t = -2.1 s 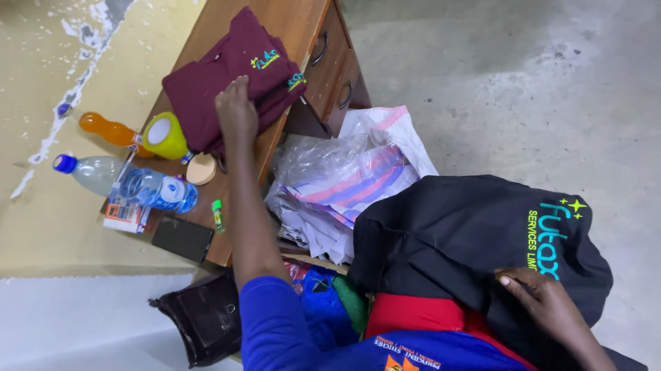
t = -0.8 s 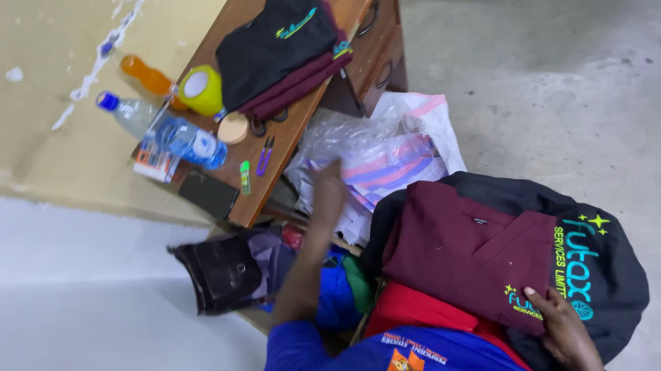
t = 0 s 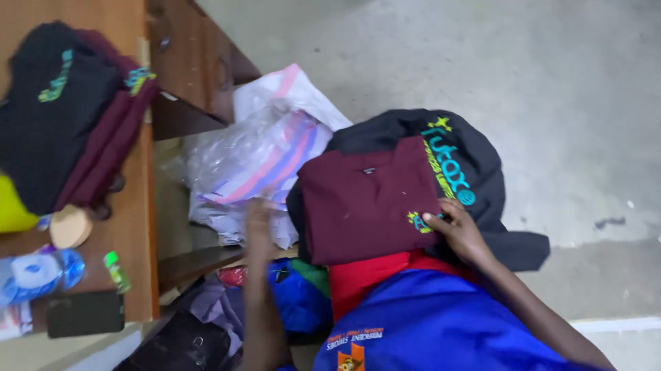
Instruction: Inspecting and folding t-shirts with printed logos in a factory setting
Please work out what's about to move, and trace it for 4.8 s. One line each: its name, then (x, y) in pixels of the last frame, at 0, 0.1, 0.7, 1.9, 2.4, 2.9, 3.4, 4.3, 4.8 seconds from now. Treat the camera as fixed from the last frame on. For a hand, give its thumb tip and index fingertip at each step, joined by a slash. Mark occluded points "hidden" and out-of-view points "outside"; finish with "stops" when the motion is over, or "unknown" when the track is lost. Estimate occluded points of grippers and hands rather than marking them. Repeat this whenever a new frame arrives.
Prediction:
purple thread snips: (263, 232) (287, 231) (394, 226) (397, 228) (426, 229) (425, 229) (418, 227) (115, 246) (115, 246)
left hand: (267, 211)/(268, 200) (377, 230)/(378, 203) (401, 229)/(404, 214) (409, 233)/(409, 205) (428, 241)/(432, 231) (427, 237)/(430, 231) (423, 235)/(427, 219) (176, 220)/(183, 225) (326, 220)/(327, 215)
right hand: (422, 215)/(426, 213) (418, 211)/(418, 211) (427, 206)/(418, 197) (438, 214)/(431, 210) (433, 220)/(436, 216) (434, 218)/(437, 216) (434, 219)/(435, 216) (423, 202)/(411, 202) (402, 195)/(400, 195)

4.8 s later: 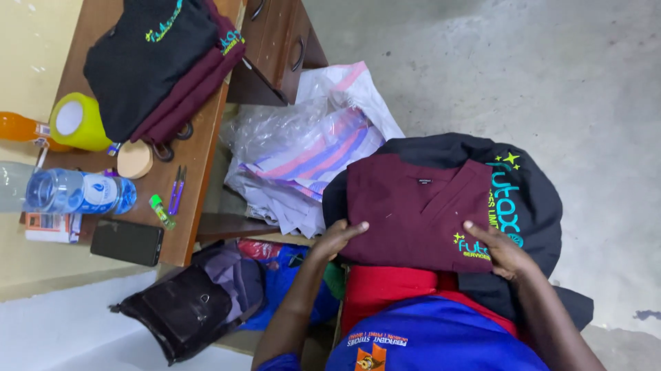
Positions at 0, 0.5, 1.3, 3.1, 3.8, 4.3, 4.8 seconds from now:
maroon V-neck shirt with logo: (417, 212) (383, 181) (149, 50) stops
black shirt with large logo: (516, 201) (516, 201) (516, 201) (448, 28) (469, 118) (445, 227) (444, 209)
left hand: (370, 224)/(369, 220) (315, 198)/(314, 172) (120, 90)/(84, 97) (297, 139)/(306, 126) (257, 114)/(269, 105) (260, 235)/(266, 222) (307, 186)/(310, 182)
right hand: (458, 222)/(453, 221) (429, 182)/(422, 161) (273, 16)/(293, 31) outside outside (599, 324)/(550, 298) (594, 199)/(564, 192)

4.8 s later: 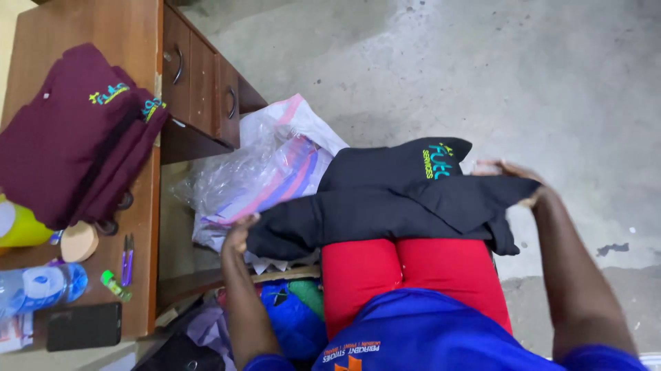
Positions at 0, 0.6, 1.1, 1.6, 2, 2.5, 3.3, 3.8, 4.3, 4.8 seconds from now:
black shirt with large logo: (393, 201) (395, 198) (395, 193) (386, 186) (377, 128) (394, 202) (395, 207) (402, 199) (385, 197) (399, 185)
left hand: (258, 214)/(260, 211) (298, 249)/(296, 236) (287, 239)/(291, 229) (242, 191)/(244, 189) (216, 161)/(204, 165) (246, 246)/(243, 247) (423, 176)/(413, 167) (415, 244)/(432, 247) (394, 204)/(414, 208) (421, 186)/(438, 185)
right hand: (502, 155)/(480, 156) (518, 259)/(496, 242) (527, 235)/(515, 227) (544, 175)/(531, 161) (542, 59)/(547, 74) (568, 214)/(572, 228) (481, 214)/(454, 231) (517, 199)/(482, 207) (482, 194)/(489, 203) (437, 209)/(436, 160)

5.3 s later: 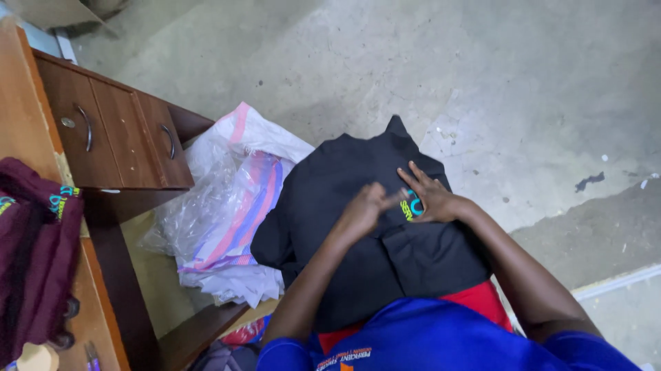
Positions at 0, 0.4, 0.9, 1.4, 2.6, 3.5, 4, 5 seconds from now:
black shirt with large logo: (367, 227) (370, 236) (358, 223) (373, 235) (384, 244) (388, 247) (374, 259) (360, 250)
left hand: (381, 213)/(404, 199) (312, 172)/(314, 161) (282, 185)/(283, 186) (263, 262)/(265, 252) (398, 190)/(388, 179) (383, 210)/(375, 196) (362, 222)/(352, 203) (306, 303)/(300, 283)
right hand: (408, 227)/(397, 171) (376, 149)/(389, 141) (376, 129)/(376, 130) (488, 169)/(480, 162) (459, 194)/(465, 178) (465, 206)/(460, 190) (390, 209)/(392, 182) (295, 293)/(291, 265)

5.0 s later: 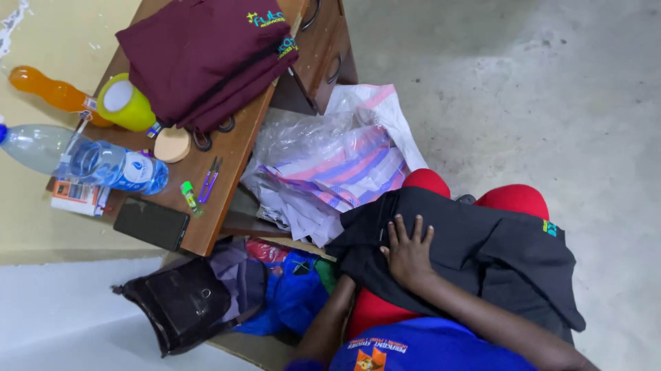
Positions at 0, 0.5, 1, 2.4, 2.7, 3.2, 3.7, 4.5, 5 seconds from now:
black shirt with large logo: (460, 258) (431, 248) (480, 266) (485, 270) (486, 268) (510, 267) (526, 280) (560, 245) (440, 237)
left hand: (370, 266)/(375, 247) (406, 243)/(409, 224) (451, 227)/(453, 209) (396, 220)/(394, 200) (404, 228)/(391, 190) (519, 241)/(521, 211) (581, 287)/(596, 264) (557, 250)/(549, 225) (392, 219)/(393, 211)
right hand: (382, 249)/(391, 226) (383, 248)/(392, 222) (422, 283)/(425, 257) (466, 267)/(465, 246) (423, 264)/(442, 232) (439, 274)/(431, 266) (569, 367)/(530, 359) (647, 276)/(624, 262) (492, 246)/(481, 234)

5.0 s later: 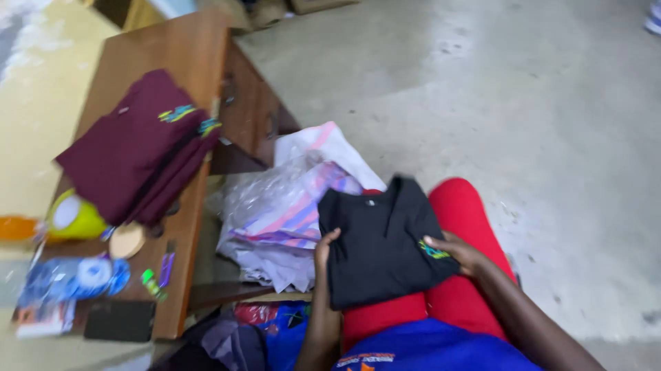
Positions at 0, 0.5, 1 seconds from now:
black shirt with large logo: (384, 244) (346, 238) (101, 123)
left hand: (341, 241)/(342, 233) (303, 261)/(303, 234) (64, 166)/(31, 147)
right hand: (424, 239)/(417, 232) (371, 221)/(366, 207) (131, 90)/(122, 65)

